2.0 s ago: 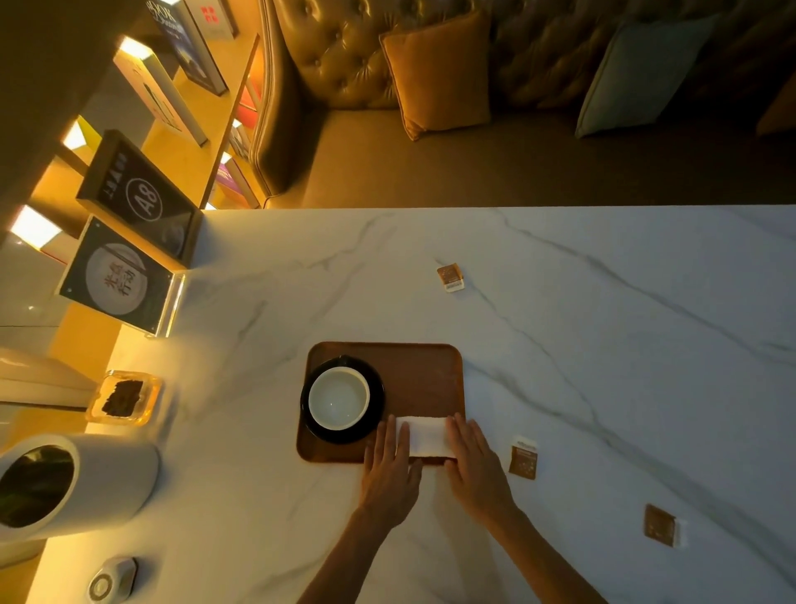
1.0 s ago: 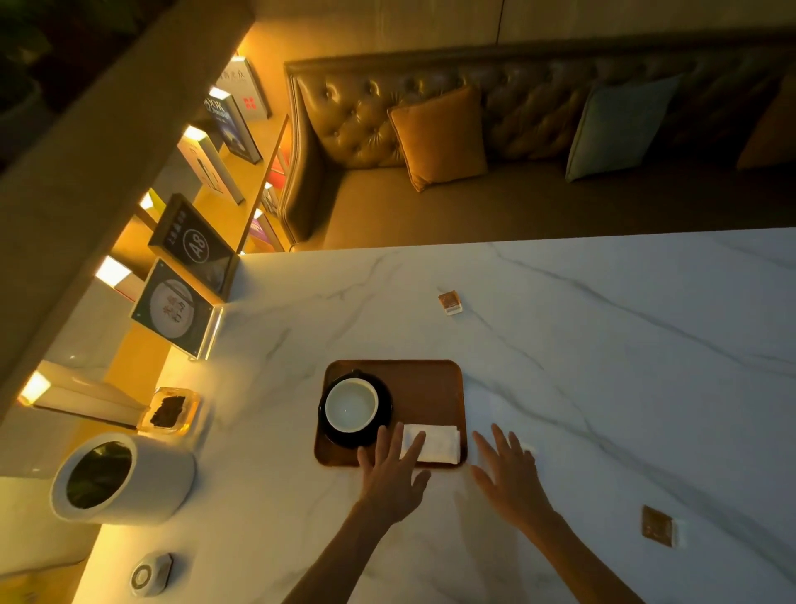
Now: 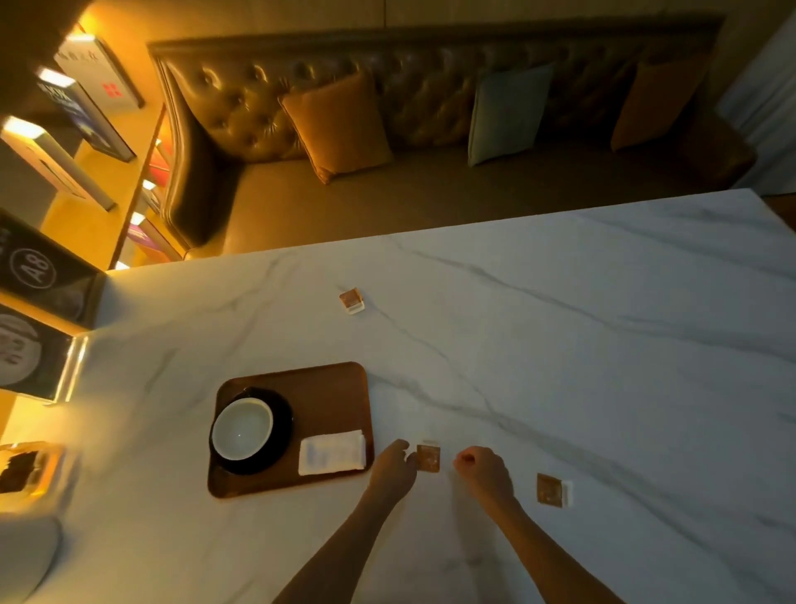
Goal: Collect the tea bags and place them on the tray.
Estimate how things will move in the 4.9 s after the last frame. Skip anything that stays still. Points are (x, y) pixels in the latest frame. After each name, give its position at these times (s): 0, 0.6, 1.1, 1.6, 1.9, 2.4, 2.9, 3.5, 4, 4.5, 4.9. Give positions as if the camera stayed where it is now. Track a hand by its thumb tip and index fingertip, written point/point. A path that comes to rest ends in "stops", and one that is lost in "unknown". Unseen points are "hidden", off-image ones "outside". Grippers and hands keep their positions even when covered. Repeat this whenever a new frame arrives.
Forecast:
brown and white tea bag: (428, 457) (418, 469) (440, 510) (443, 491) (427, 483) (414, 496) hidden hidden hidden hidden hidden
brown and white tea bag: (552, 491) (552, 491) (552, 491) (549, 490) (548, 490) (475, 482) (403, 533) (342, 561) (339, 405) (323, 319) (325, 326)
left hand: (415, 455)/(407, 446) (417, 480)/(415, 475) (441, 503)/(450, 512) (452, 502)/(459, 500) (441, 492)/(443, 488) (422, 509)/(428, 496) (407, 531)/(405, 519) (345, 562)/(355, 540) (351, 412)/(355, 400) (327, 319)/(330, 313) (327, 329)/(328, 318)
right hand: (462, 463)/(459, 471) (428, 479)/(433, 479) (452, 509)/(451, 515) (544, 488)/(539, 488) (564, 492)/(567, 484) (483, 480)/(482, 475) (397, 522)/(393, 506) (343, 540)/(337, 538) (353, 382)/(348, 389) (355, 296)/(362, 305) (360, 303)/(368, 304)

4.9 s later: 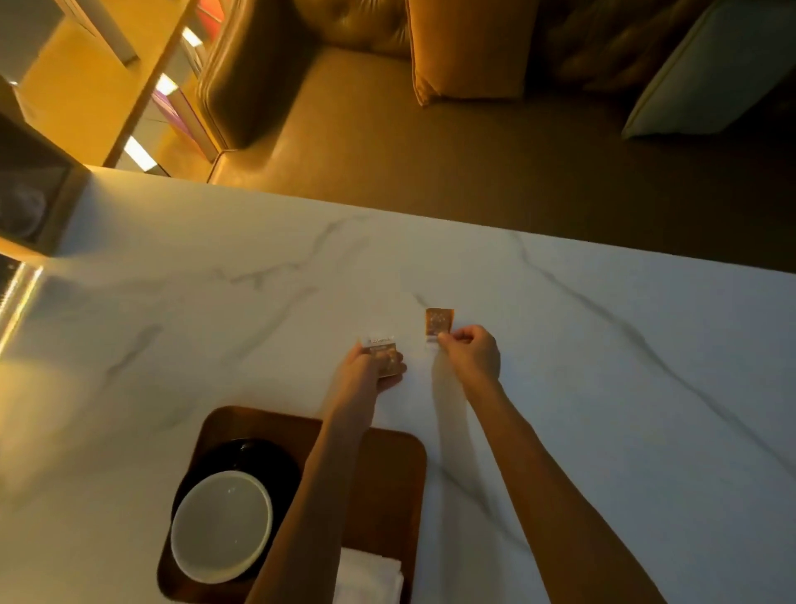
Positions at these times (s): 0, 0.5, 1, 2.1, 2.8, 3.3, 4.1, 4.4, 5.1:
brown and white tea bag: (383, 356) (395, 464) hidden hidden hidden hidden hidden hidden hidden
brown and white tea bag: (439, 324) (455, 406) outside outside outside outside (355, 523) (362, 488) (362, 485)
left hand: (387, 368)/(392, 350) (391, 441)/(400, 444) outside unknown
right hand: (443, 334)/(452, 338) (468, 416)/(474, 408) outside outside outside outside (357, 542)/(358, 517) (375, 496)/(373, 470) (389, 491)/(390, 470)

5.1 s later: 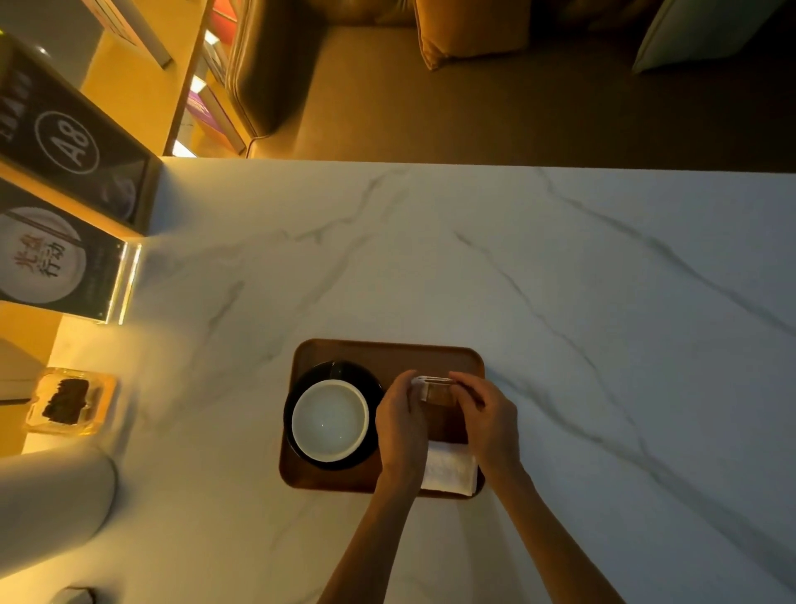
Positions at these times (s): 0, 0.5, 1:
right hand: (458, 388)/(456, 373) (463, 388)/(467, 368) (448, 406)/(450, 375)

